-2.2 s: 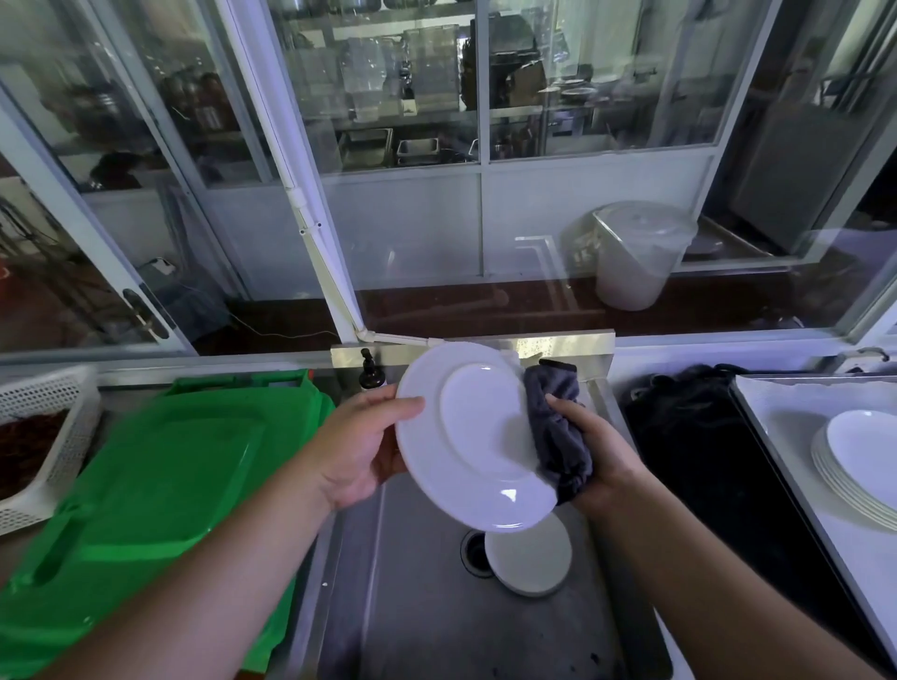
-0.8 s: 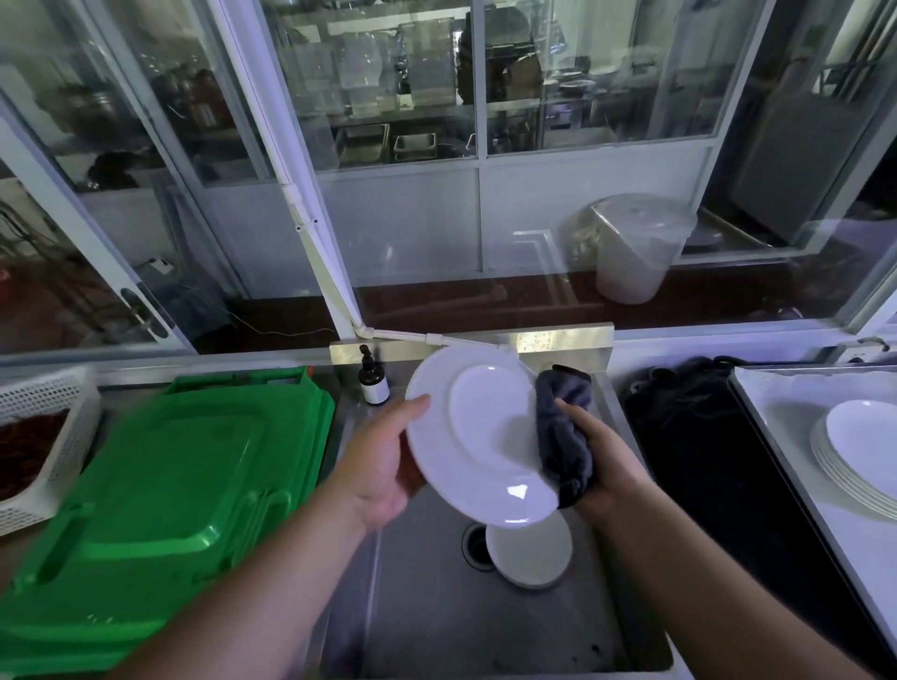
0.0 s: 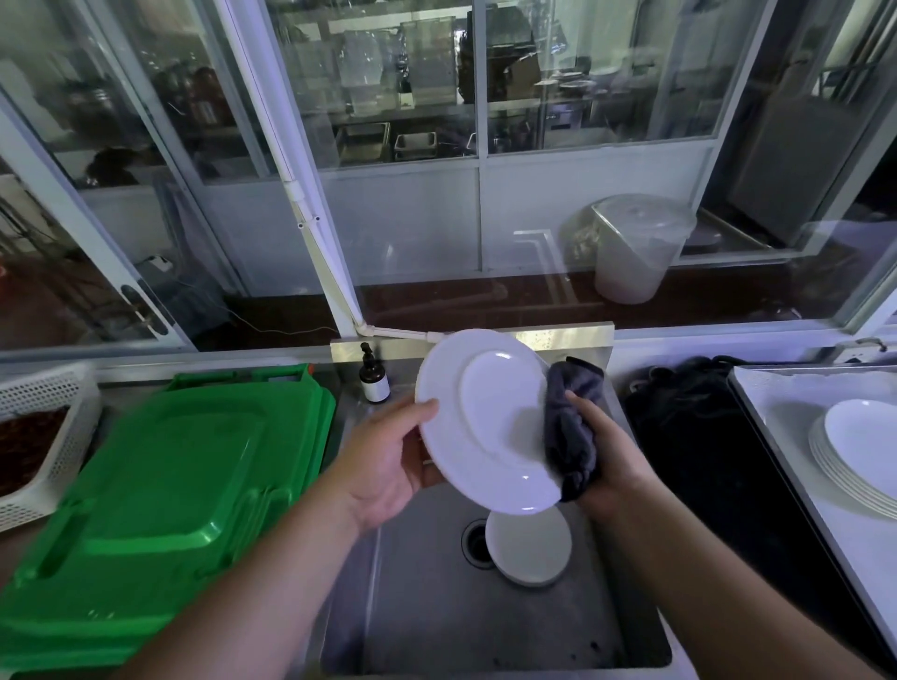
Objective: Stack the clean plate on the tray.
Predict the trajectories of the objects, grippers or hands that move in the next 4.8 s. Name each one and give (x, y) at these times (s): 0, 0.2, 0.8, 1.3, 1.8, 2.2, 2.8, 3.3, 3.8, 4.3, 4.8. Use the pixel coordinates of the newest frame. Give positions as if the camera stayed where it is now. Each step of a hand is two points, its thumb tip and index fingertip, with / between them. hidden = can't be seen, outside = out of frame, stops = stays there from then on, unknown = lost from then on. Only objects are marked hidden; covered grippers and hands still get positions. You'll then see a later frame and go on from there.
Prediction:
white round plate: (491, 421) (492, 421) (482, 394) (508, 420) (520, 410) (542, 426) (520, 457) (560, 522) outside hidden outside
dark gray cloth: (570, 426) (567, 419) (507, 426) (531, 392) (568, 438) (633, 436) (615, 497) (681, 612) outside hidden hidden
left hand: (441, 409)/(455, 401) (446, 420)/(457, 406) (484, 431)/(503, 419) (506, 442)/(515, 440) (494, 485)/(517, 436) (483, 488)/(532, 450) (433, 446)/(443, 434) (478, 482)/(487, 473) (794, 615)/(818, 613) outside outside
right hand: (559, 397)/(534, 406) (555, 390)/(545, 398) (497, 392)/(495, 381) (524, 360)/(520, 349) (559, 385)/(548, 408) (596, 406)/(582, 412) (591, 469)/(621, 517) (672, 531)/(696, 639) outside unknown

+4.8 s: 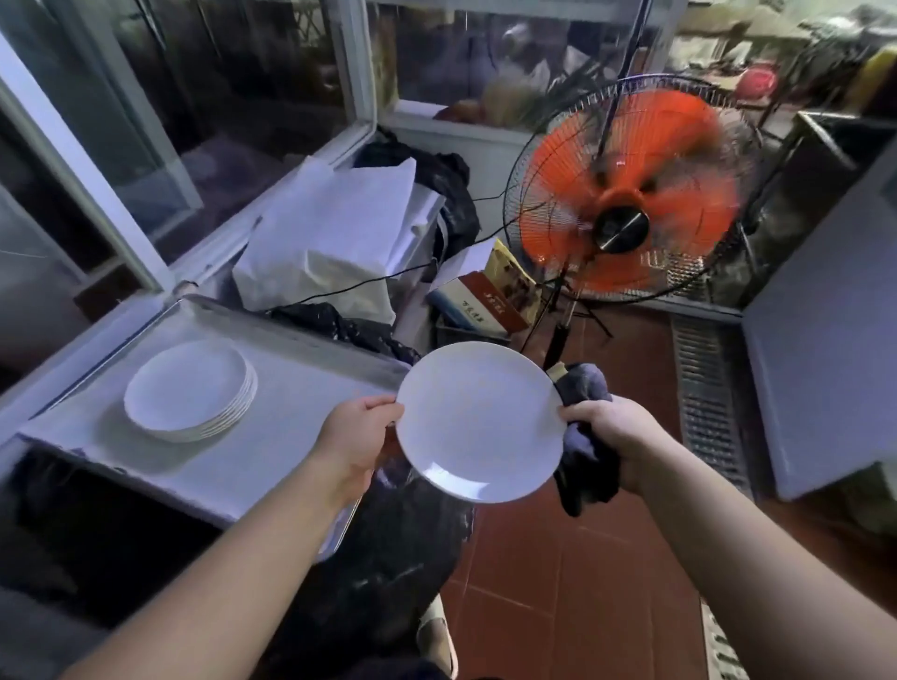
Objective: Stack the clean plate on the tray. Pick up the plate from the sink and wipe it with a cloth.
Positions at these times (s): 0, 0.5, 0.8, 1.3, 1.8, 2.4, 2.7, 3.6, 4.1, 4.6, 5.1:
white round plate: (481, 422) (406, 337) (337, 345) (258, 377) (209, 395) (203, 402) (204, 400) (193, 394) stops
dark gray cloth: (587, 443) (479, 325) (397, 300) (301, 313) (245, 330) (232, 335) (243, 333) (281, 324) (305, 359) (231, 552) outside
left hand: (401, 414)/(415, 409) (333, 328)/(343, 322) (266, 349)/(271, 341) (202, 396)/(198, 391) (155, 417)/(148, 411) (143, 426)/(142, 428) (147, 428)/(144, 427) (194, 426)/(206, 428) (263, 465)/(262, 477) outside outside
right hand: (560, 416)/(561, 411) (444, 308)/(458, 308) (367, 306)/(381, 307) (283, 317)/(284, 311) (226, 331)/(226, 325) (217, 339)/(221, 333) (217, 336)/(229, 330) (269, 329)/(279, 323) (306, 359)/(306, 359) (225, 562)/(222, 556) outside

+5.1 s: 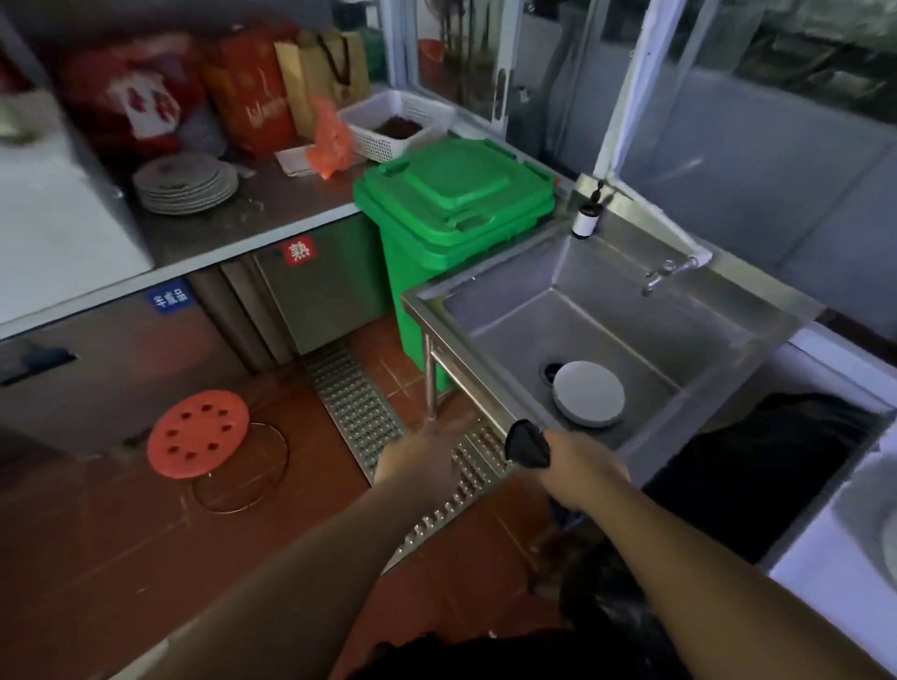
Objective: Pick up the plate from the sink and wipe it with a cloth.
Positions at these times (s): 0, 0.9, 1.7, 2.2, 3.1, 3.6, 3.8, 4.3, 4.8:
white round plate: (589, 391) (589, 391) (589, 391) (589, 391) (592, 386) (589, 387) (585, 383) (563, 356) (565, 314)
dark gray cloth: (530, 449) (562, 349) (606, 374) (605, 410) (598, 429) (595, 433) (597, 430) (598, 416) (602, 344)
left hand: (454, 460)/(471, 425) (498, 332)/(494, 320) (539, 335)/(542, 334) (552, 370)/(550, 370) (560, 383)/(556, 386) (557, 381)/(554, 382) (552, 377)/(547, 381) (547, 353)/(550, 355) (544, 307)/(552, 311)
right hand: (544, 464)/(546, 462) (573, 361)/(573, 361) (599, 377)/(599, 381) (601, 407)/(603, 416) (596, 428)/(599, 430) (593, 431)/(595, 435) (594, 428)/(594, 431) (596, 407)/(607, 424) (600, 331)/(611, 340)

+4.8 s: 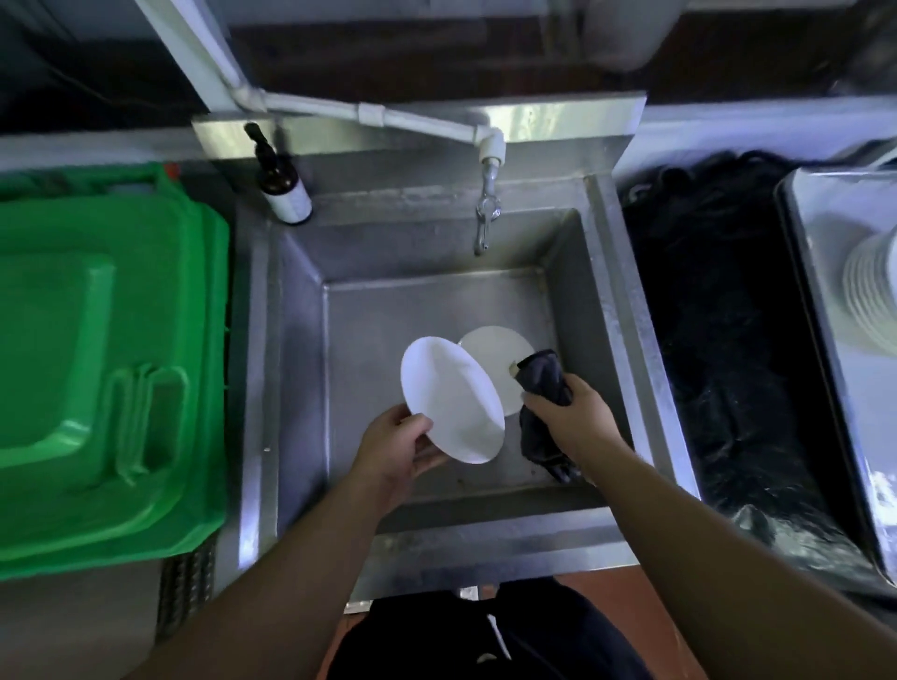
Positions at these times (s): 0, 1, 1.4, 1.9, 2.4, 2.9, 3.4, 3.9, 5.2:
white round plate: (453, 400) (565, 306) (575, 300) (514, 266) (570, 284) (562, 301) (534, 270) (517, 265) (537, 256)
dark gray cloth: (544, 407) (580, 332) (543, 312) (541, 255) (528, 304) (547, 218) (615, 231) (586, 298) (629, 244)
left hand: (426, 425)/(433, 409) (554, 395)/(581, 364) (546, 374)/(575, 332) (513, 364)/(549, 312) (534, 357)/(580, 327) (544, 383)/(588, 341) (495, 373)/(527, 312) (495, 341)/(470, 296) (504, 305)/(516, 263)
right hand: (526, 393)/(541, 385) (587, 329)/(566, 294) (544, 298)/(516, 239) (541, 220)/(538, 210) (545, 277)/(515, 219) (571, 154)/(553, 138) (595, 190)/(580, 194) (576, 256)/(560, 264) (601, 190)/(588, 210)

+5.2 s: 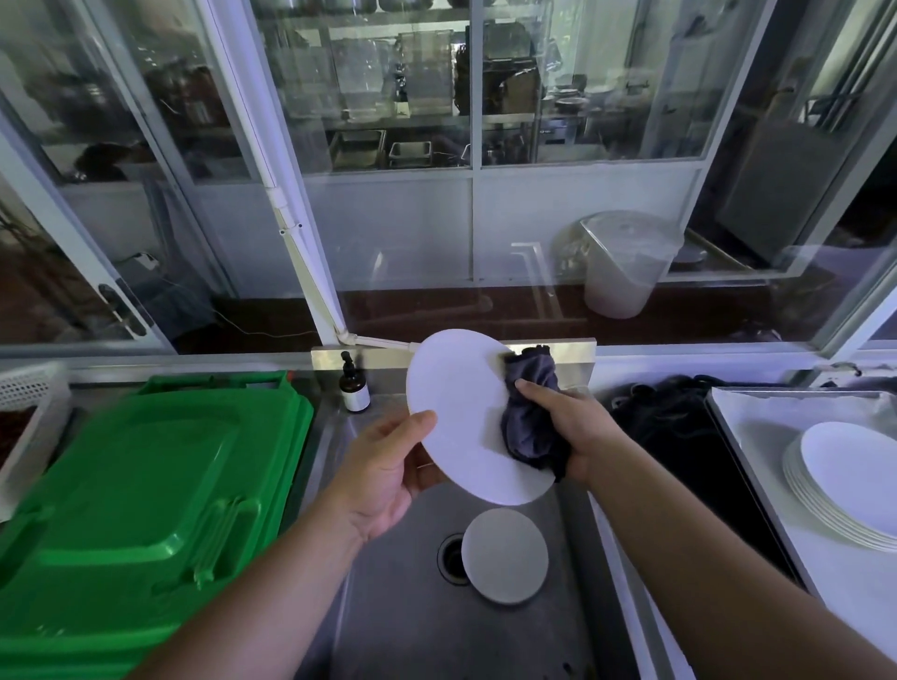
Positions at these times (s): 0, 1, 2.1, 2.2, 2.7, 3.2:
white round plate: (481, 416) (475, 412) (469, 430) (466, 443) (468, 415) (468, 424)
dark gray cloth: (533, 414) (520, 439) (519, 454) (522, 445) (506, 455) (522, 432)
left hand: (437, 417)/(452, 408) (449, 441)/(462, 421) (432, 421)/(440, 413) (410, 403)/(432, 410) (468, 430)/(464, 415) (438, 406)/(439, 403)
right hand: (509, 386)/(514, 397) (501, 401)/(504, 419) (501, 422)/(507, 432) (502, 420)/(508, 427) (493, 417)/(489, 435) (499, 403)/(508, 414)

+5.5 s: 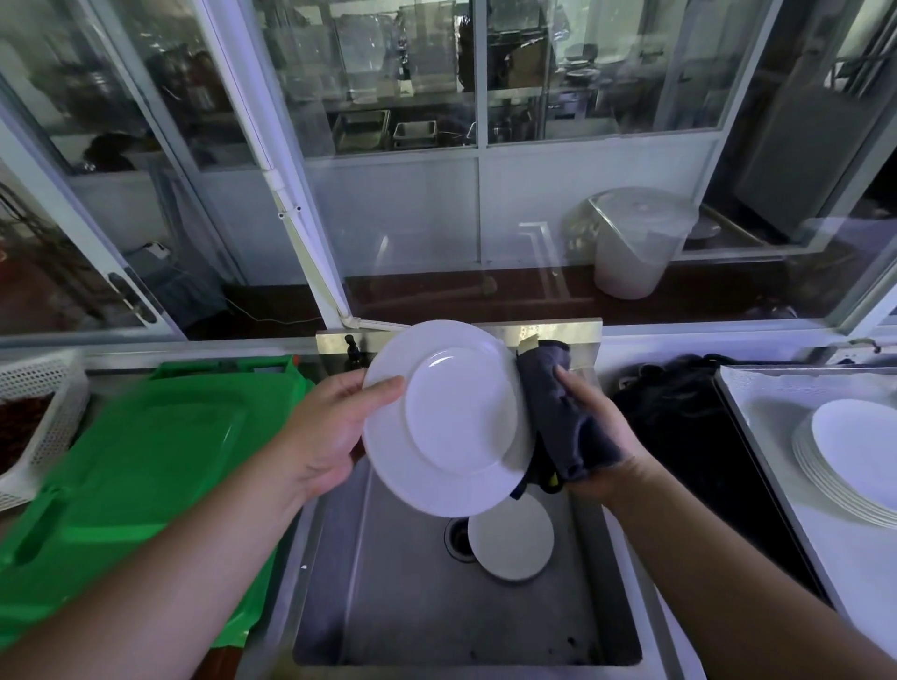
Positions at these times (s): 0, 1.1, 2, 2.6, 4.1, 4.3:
white round plate: (448, 418) (472, 387) (470, 395) (479, 426) (478, 422) (481, 448)
dark gray cloth: (563, 416) (551, 404) (535, 430) (561, 415) (562, 427) (562, 426)
left hand: (405, 385)/(415, 384) (444, 404)/(446, 383) (447, 410)/(452, 391) (419, 390)/(436, 392) (435, 400)/(443, 396) (427, 407)/(444, 398)
right hand: (553, 367)/(517, 381) (541, 366)/(510, 377) (533, 391)/(503, 401) (537, 386)/(515, 399) (544, 394)/(514, 406) (540, 400)/(518, 412)

